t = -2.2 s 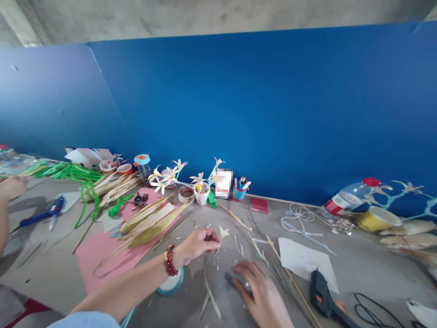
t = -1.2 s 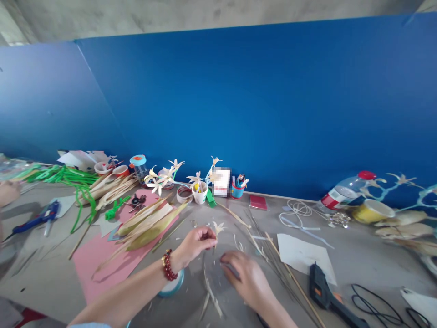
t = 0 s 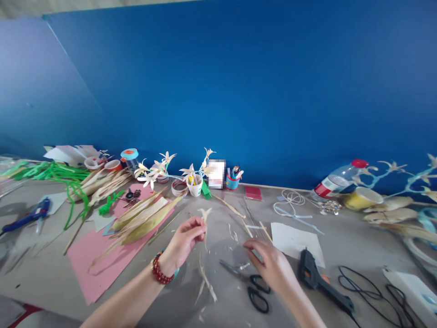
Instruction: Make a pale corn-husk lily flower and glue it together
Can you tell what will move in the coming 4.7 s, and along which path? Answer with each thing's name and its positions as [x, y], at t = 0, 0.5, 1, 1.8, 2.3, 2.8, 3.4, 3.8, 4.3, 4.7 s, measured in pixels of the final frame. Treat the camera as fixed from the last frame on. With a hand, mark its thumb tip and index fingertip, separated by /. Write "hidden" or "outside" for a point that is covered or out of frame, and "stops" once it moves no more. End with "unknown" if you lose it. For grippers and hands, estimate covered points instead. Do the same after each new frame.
pale corn-husk lily flower: [206, 214] [218, 230] [223, 237] [213, 227] [211, 225] [216, 230] [212, 229] [215, 232] [211, 228] [212, 225]
green paper sheet: [206, 190] [206, 190] [206, 190] [206, 190] [206, 190] [206, 190] [205, 190] [220, 195] [225, 228] [211, 241]
left hand: [207, 228]/[204, 229] [214, 240]/[213, 242] [222, 248]/[218, 249] [216, 239]/[210, 238] [215, 238]/[211, 238] [214, 243]/[211, 240] [207, 243]/[210, 243] [210, 244]/[213, 245] [214, 238]/[215, 244] [217, 242]/[217, 250]
right hand: [249, 248]/[244, 249] [250, 249]/[247, 252] [254, 246]/[249, 246] [255, 218]/[251, 220] [257, 225]/[254, 228] [269, 220]/[264, 222] [208, 206]/[205, 200] [230, 205]/[225, 195] [254, 253]/[240, 235] [239, 277]/[230, 250]

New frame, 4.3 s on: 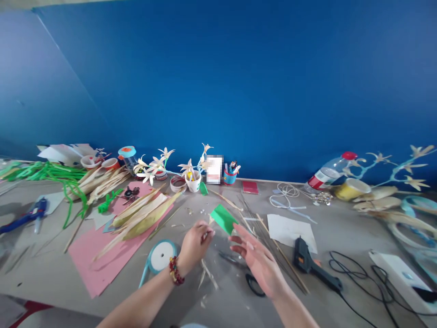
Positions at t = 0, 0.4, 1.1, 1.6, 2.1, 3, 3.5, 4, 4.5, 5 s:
black-handled scissors: [247, 275] [247, 275] [251, 278] [248, 277] [230, 271] [229, 270] [229, 269] [228, 266] [226, 263] [227, 262]
green paper sheet: [224, 219] [211, 232] [212, 232] [208, 231] [212, 236] [212, 236] [212, 237] [214, 240] [216, 243] [217, 247]
left hand: [213, 231]/[215, 237] [217, 234]/[217, 242] [215, 236]/[213, 244] [212, 235]/[213, 240] [217, 239]/[218, 245] [217, 241]/[219, 246] [218, 241]/[219, 247] [220, 244]/[221, 252] [222, 247]/[223, 259] [222, 252]/[228, 257]
right hand: [251, 242]/[238, 227] [238, 265]/[229, 241] [266, 290]/[260, 283] [250, 286]/[245, 291] [232, 280]/[229, 286] [230, 279]/[235, 290] [228, 278]/[236, 290] [227, 276]/[234, 288] [226, 274]/[232, 285] [227, 274]/[230, 283]

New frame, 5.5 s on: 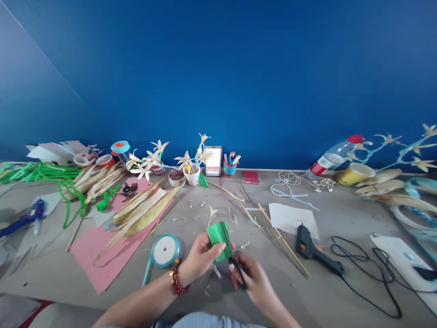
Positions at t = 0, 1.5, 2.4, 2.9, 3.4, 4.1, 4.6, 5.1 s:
pale corn-husk lily flower: [212, 212] [212, 212] [214, 209] [217, 218] [222, 224] [217, 223] stops
black-handled scissors: [232, 259] [246, 269] stops
green paper sheet: [218, 240] [231, 193] stops
narrow green paper strip: hidden [236, 252] [244, 239] [232, 233] [229, 231] [227, 236] [234, 237] [227, 235]
left hand: [226, 243]/[233, 247] [236, 255]/[235, 222] [215, 217]/[213, 219] [223, 228]/[217, 231] [224, 230]/[224, 237] [221, 236]/[217, 237] stops
right hand: [229, 262]/[236, 273] [247, 255]/[243, 250] [240, 235]/[236, 235] [221, 234]/[222, 233] [225, 235]/[226, 234] [221, 238]/[222, 239] [233, 224]/[225, 231] [229, 228]/[232, 227]

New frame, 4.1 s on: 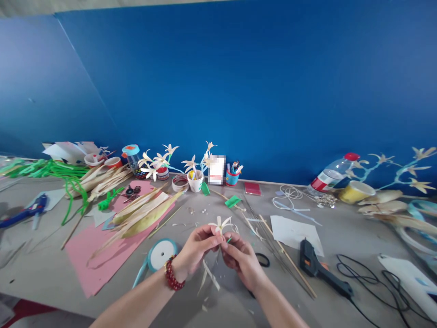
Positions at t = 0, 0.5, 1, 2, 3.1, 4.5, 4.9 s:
narrow green paper strip: [228, 241] [236, 243] [228, 239] [227, 250] [227, 256] stops
black hot glue gun: [311, 261] [311, 261] [311, 261] [311, 261] [369, 254] [255, 261] [255, 262]
right hand: [223, 242]/[223, 244] [235, 230]/[227, 237] [231, 232]/[234, 232] [256, 259]/[249, 266] [360, 255]/[341, 250] [247, 261]/[254, 265] [246, 261]/[254, 266]

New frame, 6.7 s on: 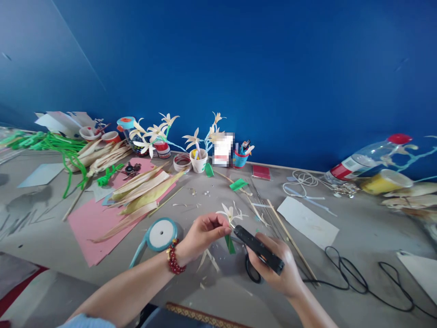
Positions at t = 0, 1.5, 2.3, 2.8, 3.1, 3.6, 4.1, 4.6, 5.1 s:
pale corn-husk lily flower: [229, 214] [224, 210] outside [306, 316] [308, 311] [307, 306] [284, 287] [209, 193] [211, 198]
narrow green paper strip: [230, 244] [227, 237] hidden hidden hidden hidden hidden [212, 219] [211, 225]
black hot glue gun: [259, 250] [264, 230] [256, 228] [257, 226] [257, 226] [257, 226] [270, 225] [271, 225] [262, 228]
left hand: [231, 228]/[227, 231] [227, 222]/[223, 224] [273, 299]/[269, 307] [278, 298]/[273, 303] [281, 295]/[275, 301] [281, 292]/[279, 294] [267, 283]/[266, 289] [215, 206]/[210, 209] [214, 209]/[211, 213]
right hand: [248, 248]/[259, 257] [252, 233]/[256, 250] [254, 233]/[258, 232] [260, 238]/[262, 232] [263, 238]/[262, 231] [264, 239]/[261, 231] [261, 230]/[257, 239] [262, 233]/[256, 240] [252, 232]/[248, 240]

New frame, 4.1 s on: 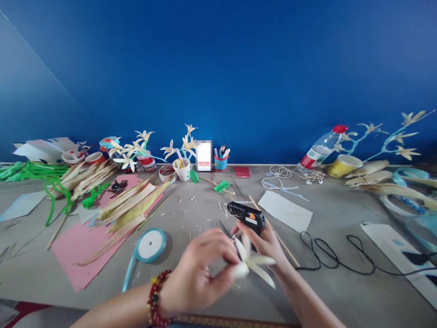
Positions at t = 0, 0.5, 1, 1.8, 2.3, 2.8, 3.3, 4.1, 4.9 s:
pale corn-husk lily flower: [250, 262] [191, 195] [194, 201] [176, 200] [195, 209] [202, 214] stops
narrow green paper strip: hidden [196, 219] [195, 225] [177, 232] [194, 234] [199, 241] [200, 246] stops
black hot glue gun: [247, 217] [247, 216] [240, 220] [245, 215] [242, 222] [233, 232] [233, 234] [232, 239] [231, 239]
left hand: [236, 262]/[235, 268] [196, 207]/[194, 211] [196, 210]/[196, 214] [178, 213]/[175, 217] [197, 218]/[195, 222] [203, 224]/[201, 228] [203, 227]/[201, 232] stops
right hand: [239, 222]/[238, 232] [239, 224]/[236, 232] [232, 225]/[231, 233] [235, 220]/[236, 233] [234, 228]/[233, 236] [223, 238]/[227, 247] [223, 241]/[228, 247] stops

